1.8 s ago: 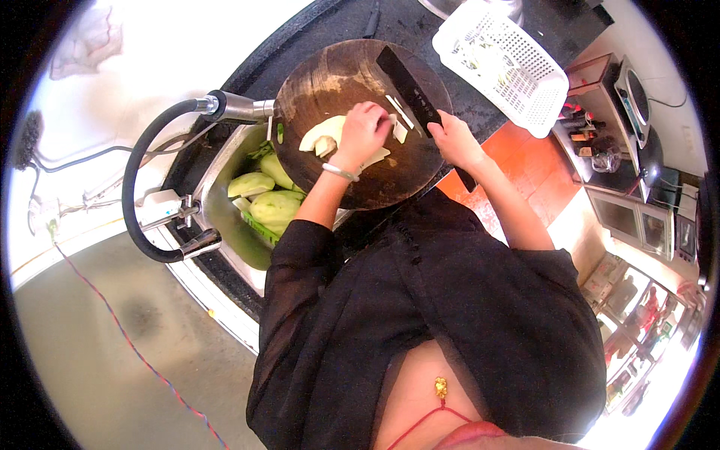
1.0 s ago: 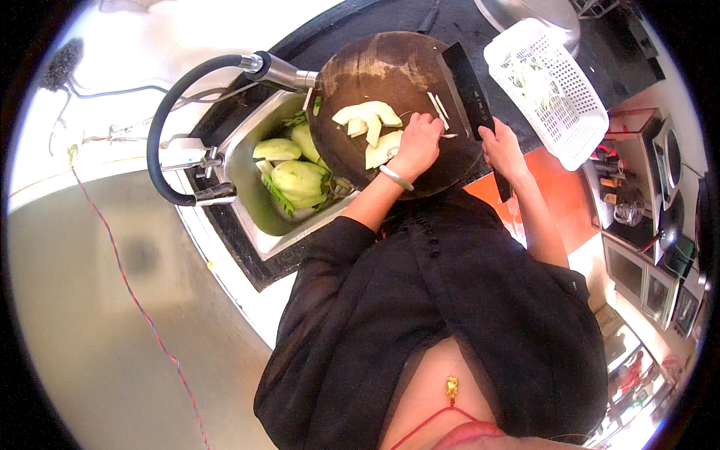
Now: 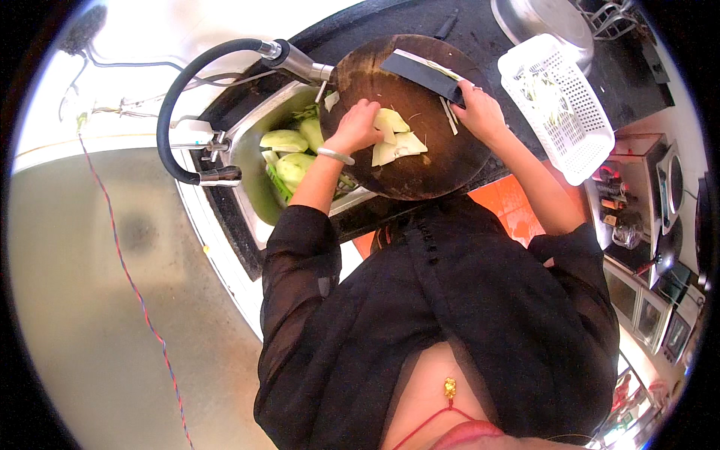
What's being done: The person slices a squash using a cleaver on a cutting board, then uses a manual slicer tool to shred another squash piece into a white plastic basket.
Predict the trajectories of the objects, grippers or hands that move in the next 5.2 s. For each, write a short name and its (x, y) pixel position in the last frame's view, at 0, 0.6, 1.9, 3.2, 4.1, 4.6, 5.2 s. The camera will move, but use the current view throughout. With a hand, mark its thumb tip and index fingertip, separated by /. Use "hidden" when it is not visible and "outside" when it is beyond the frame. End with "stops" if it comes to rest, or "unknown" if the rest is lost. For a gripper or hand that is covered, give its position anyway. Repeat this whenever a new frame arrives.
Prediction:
black cleaver: (425, 75) (435, 92) (413, 126) (409, 130) (399, 125) (401, 130) (394, 127)
bunch of squash slices: (394, 137) (406, 150) (408, 140) (412, 146) (412, 143) stops
left hand: (377, 130)/(379, 109) (395, 159)/(392, 136) (399, 146)/(398, 140) stops
right hand: (454, 101)/(463, 87) (464, 128)/(470, 116) (453, 149)/(452, 143) (449, 149)/(453, 149) (439, 150)/(449, 153) (442, 152)/(450, 154) (433, 151)/(443, 154)

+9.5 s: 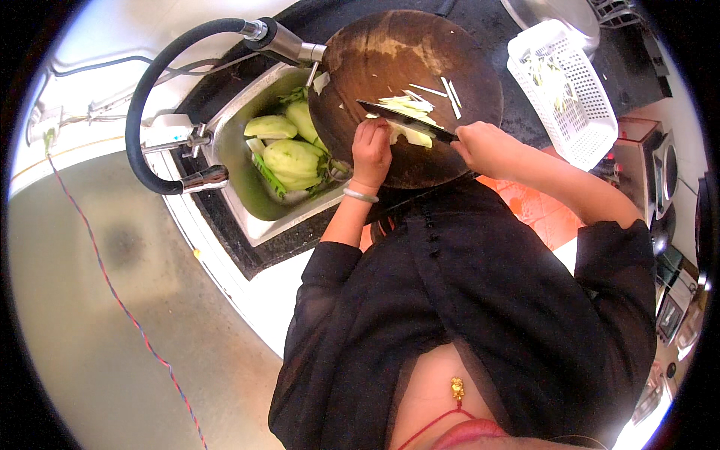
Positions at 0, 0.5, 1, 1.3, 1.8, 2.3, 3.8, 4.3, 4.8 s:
black cleaver: (408, 121) (399, 110) (407, 124) (399, 122) (393, 121) (391, 118) (413, 114) (428, 118) (474, 112)
bunch of squash slices: (409, 120) (411, 123) (409, 117) (407, 116) (406, 115) (409, 115) (417, 109) (426, 105) (418, 113)
left hand: (386, 133)/(388, 129) (387, 131)/(387, 128) (386, 133)/(385, 131) (382, 131)/(381, 129) (381, 130)/(380, 126) (409, 141)/(393, 126) (346, 146)/(341, 138) (337, 129)/(336, 127) (407, 69)/(405, 65)
right hand: (456, 146)/(467, 149) (436, 135)/(446, 136) (454, 146)/(466, 149) (446, 145)/(456, 148) (433, 144)/(444, 146) (432, 144)/(437, 146) (454, 138)/(462, 134) (480, 148)/(488, 134) (520, 150)/(525, 129)

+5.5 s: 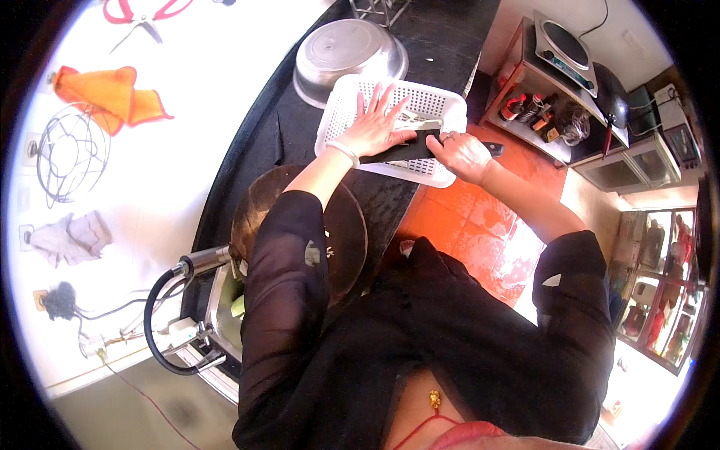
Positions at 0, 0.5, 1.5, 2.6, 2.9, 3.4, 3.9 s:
black cleaver: (403, 148) (401, 150) (398, 158) (334, 209) (338, 208) (298, 241) (372, 137)
bunch of squash slices: (306, 250) (306, 250) (306, 250) (306, 250) (303, 248) (278, 255) (347, 144)
left hand: (413, 139)/(407, 97) (414, 144)/(431, 111) (386, 92)/(373, 61) (277, 236)/(263, 230) (304, 238)/(276, 241) (304, 236)/(279, 238) (361, 139)/(353, 128)
right hand: (443, 151)/(440, 143) (446, 151)/(441, 143) (451, 160)/(445, 152) (376, 224)/(379, 221) (364, 227)/(369, 227) (330, 265)/(334, 264) (380, 185)/(383, 189)

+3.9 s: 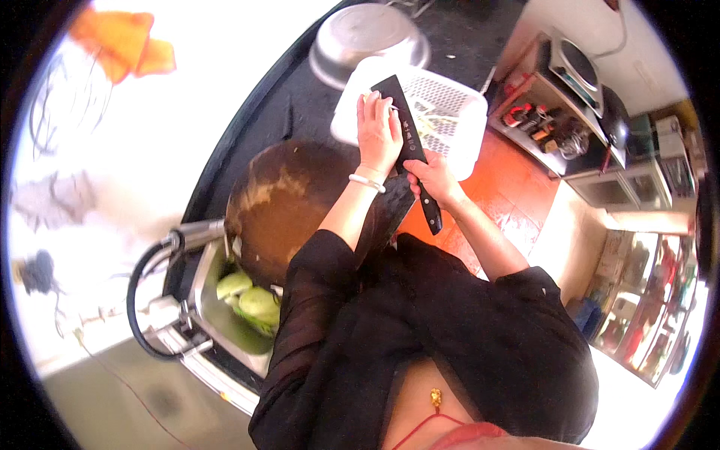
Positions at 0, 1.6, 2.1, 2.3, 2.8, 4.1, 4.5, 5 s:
black cleaver: (402, 118) (312, 164) (324, 174) (335, 191) (350, 200) hidden hidden hidden
white plastic basket: (416, 117) (305, 193) stops
green handheld slicer: hidden hidden hidden hidden hidden (242, 322) (236, 327) (228, 354)
bunch of squash slices: (388, 118) (295, 196) stops
left hand: (389, 118)/(383, 106) (275, 237)/(283, 237) (259, 214)/(236, 191) (336, 191)/(273, 147) (257, 186)/(221, 177) (265, 307)/(263, 317) (270, 307)/(260, 318) (251, 322)/(251, 313)
right hand: (404, 167)/(405, 172) (385, 195)/(386, 157) (390, 173)/(372, 146) (383, 193)/(359, 170) (421, 191)/(396, 165) (283, 265)/(263, 264) (256, 270)/(254, 258) (243, 265)/(250, 259)

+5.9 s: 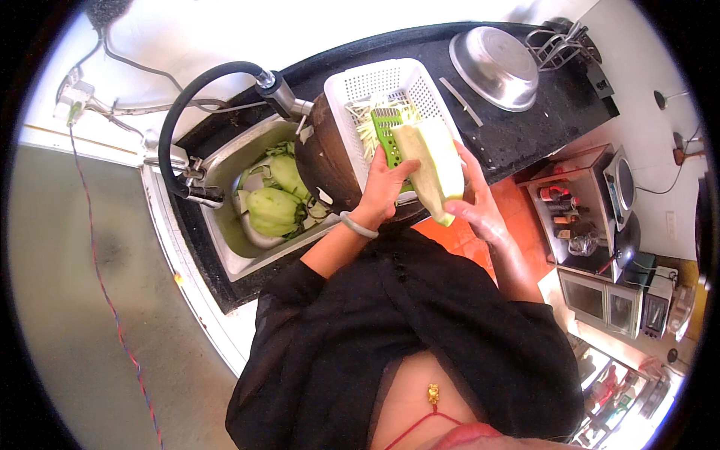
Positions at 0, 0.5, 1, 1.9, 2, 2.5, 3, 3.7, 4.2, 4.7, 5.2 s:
green handheld slicer: (388, 133) (384, 136) (389, 143) (390, 142) (383, 137) (385, 142) (384, 136) (391, 138) (384, 137) (392, 137) (412, 146)
peeled squash half: (431, 164) (426, 147) (415, 145) (403, 98) (403, 126) (388, 118) (400, 130) (413, 124) (402, 121) (409, 117) (407, 102)
left hand: (419, 160)/(406, 133) (415, 165)/(402, 135) (419, 166)/(416, 145) (409, 158)/(409, 147) (410, 153)/(409, 139) (410, 157)/(403, 140) (407, 162)/(405, 140) (414, 161)/(404, 150) (411, 157)/(399, 149) (413, 160)/(402, 151) (433, 163)/(419, 149)
right hand: (445, 204)/(456, 144) (447, 168)/(463, 135) (442, 168)/(453, 132) (436, 105)/(435, 82) (438, 136)/(437, 107) (418, 119)/(421, 106) (419, 133)/(430, 116) (434, 143)/(439, 124) (427, 136)/(427, 119) (429, 133)/(432, 116) (426, 121)/(434, 101)

